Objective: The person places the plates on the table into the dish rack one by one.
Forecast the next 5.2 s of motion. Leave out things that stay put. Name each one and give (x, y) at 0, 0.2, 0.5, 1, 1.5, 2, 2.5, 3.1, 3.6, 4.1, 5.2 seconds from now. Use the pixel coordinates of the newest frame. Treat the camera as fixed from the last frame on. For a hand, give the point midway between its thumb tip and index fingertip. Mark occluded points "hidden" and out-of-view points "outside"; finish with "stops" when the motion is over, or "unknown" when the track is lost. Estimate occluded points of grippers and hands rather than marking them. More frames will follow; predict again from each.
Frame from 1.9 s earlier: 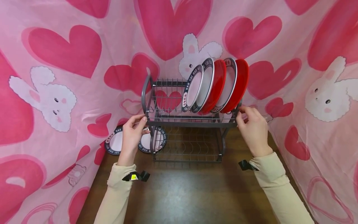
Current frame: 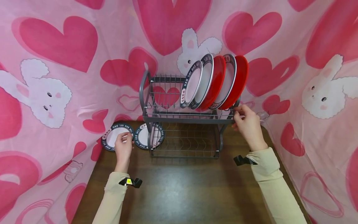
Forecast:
white plate with dark lettered rim: (149, 136) (149, 136) (149, 136) (149, 136) (149, 136) (151, 135) (150, 135) (148, 135) (147, 135) (143, 136) (133, 136)
left hand: (128, 134) (129, 137) (130, 141) (134, 146) (135, 147) (139, 147) (140, 147) (137, 144) (134, 143) (131, 144) (119, 144)

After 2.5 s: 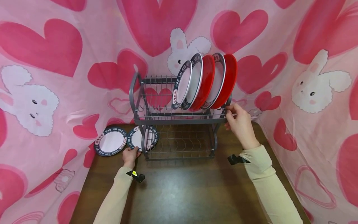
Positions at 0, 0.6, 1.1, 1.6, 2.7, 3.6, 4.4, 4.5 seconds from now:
white plate with dark lettered rim: (143, 138) (141, 138) (139, 138) (135, 139) (124, 139) (117, 139) (114, 142) (114, 143)
left hand: (134, 150) (131, 147) (128, 146) (124, 147) (112, 149) (101, 148) (93, 151) (92, 151)

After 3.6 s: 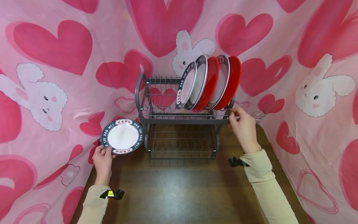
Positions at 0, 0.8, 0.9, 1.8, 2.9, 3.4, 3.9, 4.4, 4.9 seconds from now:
white plate with dark lettered rim: (123, 136) (119, 140) (120, 140) (125, 145) (130, 153) (133, 149) (137, 145) (137, 134) (141, 130)
left hand: (106, 146) (98, 148) (98, 148) (100, 146) (105, 146) (106, 142) (110, 135) (109, 129) (112, 125)
right hand: (232, 111) (232, 110) (232, 110) (232, 110) (232, 110) (232, 110) (233, 110) (233, 110) (241, 107)

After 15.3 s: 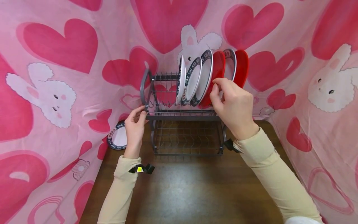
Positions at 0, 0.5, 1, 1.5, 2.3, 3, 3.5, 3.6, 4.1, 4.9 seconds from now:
left hand: (144, 108) (144, 108) (143, 109) (143, 110) (132, 119) (118, 140) (113, 150) stops
right hand: (215, 84) (232, 91) (242, 97) (244, 101) (241, 105) stops

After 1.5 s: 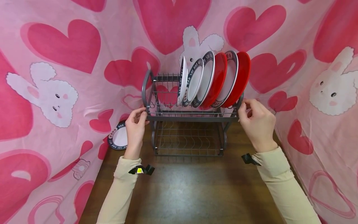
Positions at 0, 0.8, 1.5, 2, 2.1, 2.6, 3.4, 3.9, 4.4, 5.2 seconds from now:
left hand: (144, 110) (133, 119) (119, 140) (114, 150) (115, 149) (118, 148) (116, 149) (113, 151) (114, 151) (113, 148)
right hand: (245, 103) (242, 107) stops

